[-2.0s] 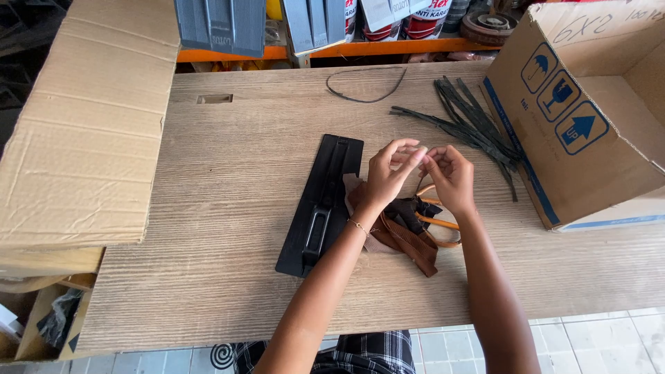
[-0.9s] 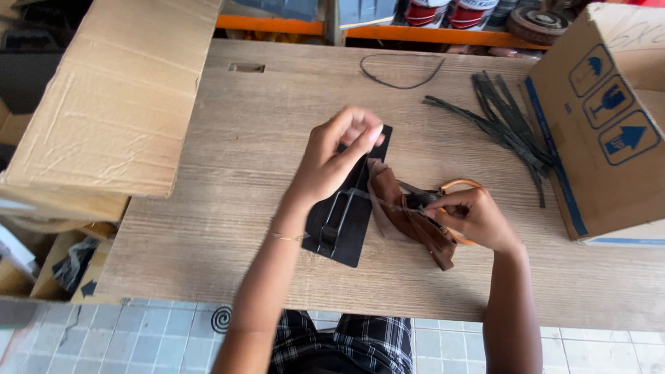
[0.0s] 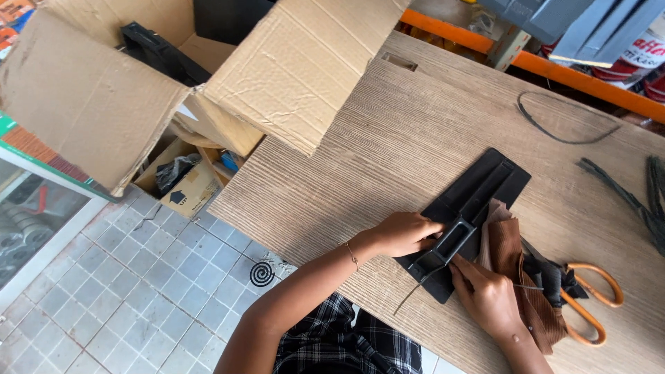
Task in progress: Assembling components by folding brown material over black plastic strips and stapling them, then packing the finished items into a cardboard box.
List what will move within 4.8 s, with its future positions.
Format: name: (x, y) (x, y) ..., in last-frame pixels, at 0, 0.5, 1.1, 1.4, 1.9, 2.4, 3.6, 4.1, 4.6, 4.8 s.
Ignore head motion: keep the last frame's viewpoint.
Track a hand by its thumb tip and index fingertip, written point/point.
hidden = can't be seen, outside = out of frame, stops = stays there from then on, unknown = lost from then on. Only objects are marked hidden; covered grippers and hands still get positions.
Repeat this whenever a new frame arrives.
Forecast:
thin dark tie string: (436, 271) (477, 239) (460, 247) (469, 232) (475, 212) (479, 229) (490, 210) (492, 220) (487, 225) (488, 227)
left hand: (432, 246)/(432, 241) (432, 247)/(431, 247) (430, 230)/(431, 229) (453, 215)/(456, 206) (507, 194)/(500, 174) (473, 235)/(476, 228) (483, 222)/(486, 214) (483, 229)/(482, 230) (484, 233)/(486, 227) (484, 235)/(488, 233)
right hand: (454, 274)/(452, 254) (519, 253)/(520, 251) (482, 267)/(483, 266) (486, 263)/(486, 273) (467, 222)/(470, 217) (478, 233)/(488, 231) (487, 203)/(506, 195) (492, 219)/(473, 208) (480, 228)/(482, 229) (477, 231)/(497, 241)

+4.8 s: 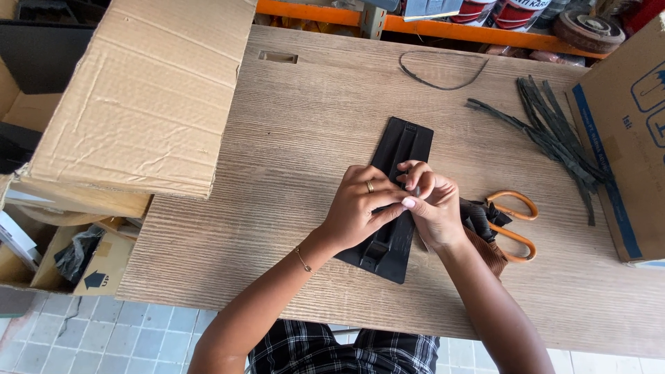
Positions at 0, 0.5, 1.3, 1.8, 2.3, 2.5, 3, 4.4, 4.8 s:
left hand: (408, 205)/(410, 202) (409, 201)/(408, 200) (409, 208)/(415, 206) (410, 208)/(411, 204) (407, 201)/(409, 199) (405, 196)/(407, 191) (409, 198)/(410, 196) (396, 194)/(392, 192) (399, 199)/(395, 194)
right hand: (402, 202)/(423, 203) (412, 198)/(401, 197) (405, 220)/(420, 211) (418, 209)/(416, 199) (416, 192)/(428, 204) (419, 200)/(429, 203) (425, 193)/(419, 196) (385, 200)/(387, 197) (385, 216)/(393, 203)

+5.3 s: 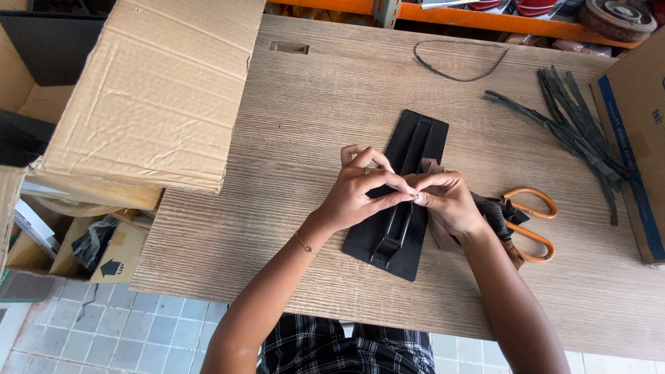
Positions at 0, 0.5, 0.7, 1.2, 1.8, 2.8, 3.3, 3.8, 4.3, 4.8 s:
thin dark tie string: (415, 196) (416, 192) (414, 191) (412, 184) (408, 182) (408, 183) (410, 187) (414, 181) (425, 182) (418, 182)
left hand: (409, 195)/(403, 192) (404, 190)/(399, 191) (406, 193)/(400, 192) (406, 186)/(397, 190) (403, 181)/(393, 188) (401, 180)/(390, 186) (399, 183)/(394, 191) (417, 186)/(404, 174) (417, 191)/(415, 184) (416, 189)/(415, 184)
right hand: (407, 198)/(411, 195) (419, 184)/(419, 189) (420, 183)/(417, 188) (414, 180)/(437, 162) (413, 178)/(426, 185) (417, 178)/(450, 187) (417, 180)/(457, 176) (421, 178)/(458, 167) (444, 167)/(480, 165) (429, 181)/(421, 193)

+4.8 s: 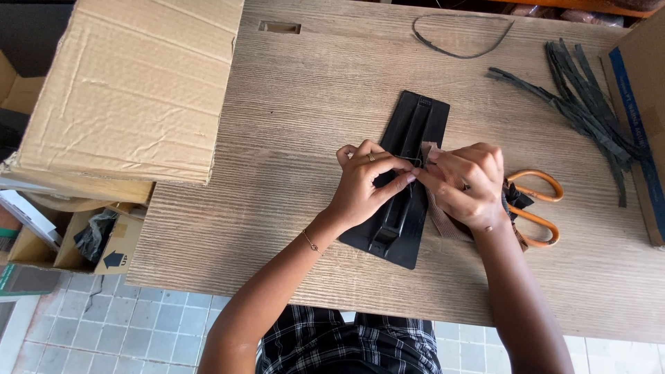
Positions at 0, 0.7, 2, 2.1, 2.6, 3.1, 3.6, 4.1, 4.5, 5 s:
thin dark tie string: (416, 168) (414, 183) (407, 184) (407, 185) (410, 178) (409, 178) (410, 171) (400, 162) (405, 164) (407, 164)
left hand: (414, 175)/(412, 171) (410, 180)/(405, 177) (408, 181)/(400, 177) (407, 182)/(399, 176) (405, 174)/(399, 172) (406, 179)/(401, 178) (404, 173)/(399, 170) (396, 167)/(378, 172) (399, 167)/(388, 166) (400, 168)/(381, 159)
right hand: (426, 167)/(419, 180) (423, 175)/(432, 181) (391, 190)/(404, 184) (397, 194)/(406, 184) (413, 177)/(414, 177) (410, 172)/(418, 169) (415, 173)/(438, 159) (408, 165)/(425, 163) (412, 164)/(441, 185) (415, 166)/(456, 181)

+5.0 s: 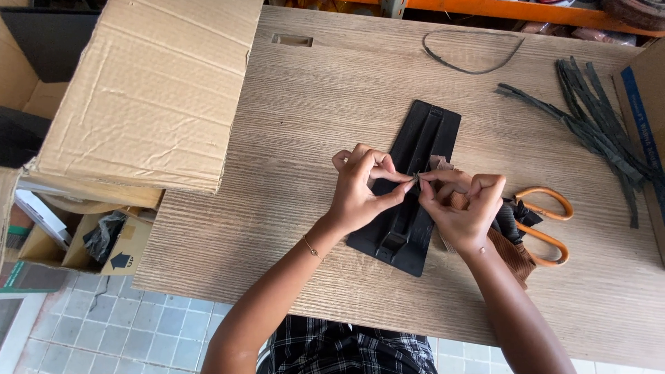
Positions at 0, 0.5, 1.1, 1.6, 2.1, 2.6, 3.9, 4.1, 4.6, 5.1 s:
black plastic trowel: (407, 188) (407, 188) (407, 188) (407, 188) (407, 188) (407, 188) (406, 190) (408, 182) (405, 167) (408, 173)
thin dark tie string: (416, 180) (409, 174) (412, 181) (419, 179) (424, 182) (422, 184) (412, 203) (403, 222) (409, 236) (414, 236)
left hand: (408, 184)/(390, 175) (403, 181)/(388, 172) (409, 183)/(393, 179) (413, 190)/(403, 168) (420, 191)/(418, 185) (418, 191)/(417, 188) (404, 259)/(413, 197) (409, 251)/(415, 190) (406, 238)/(414, 175) (421, 225)/(418, 183)
right hand: (423, 182)/(464, 199) (416, 175)/(443, 187) (423, 180)/(451, 197) (428, 176)/(473, 173) (430, 179)/(477, 172) (428, 184)/(465, 165) (426, 198)/(451, 193) (404, 235)/(419, 235) (415, 249)/(430, 250) (407, 253)/(406, 254)

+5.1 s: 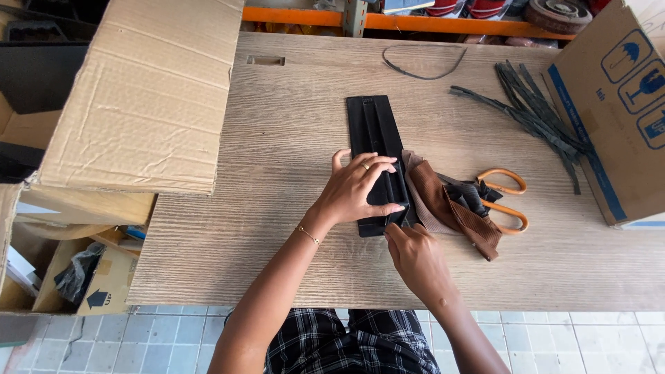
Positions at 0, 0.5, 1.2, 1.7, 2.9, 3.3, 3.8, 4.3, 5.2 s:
black plastic trowel: (382, 166) (381, 166) (376, 164) (361, 173) outside hidden outside outside hidden
thin dark tie string: (395, 223) (393, 226) (370, 227) (350, 208) outside hidden hidden outside hidden
left hand: (399, 209)/(392, 172) (399, 207)/(390, 173) (384, 197)/(375, 157) (352, 218)/(337, 200) outside unknown
right hand: (390, 239)/(390, 240) (380, 250)/(382, 239) (372, 254)/(360, 238) (356, 210)/(341, 203) outside unknown

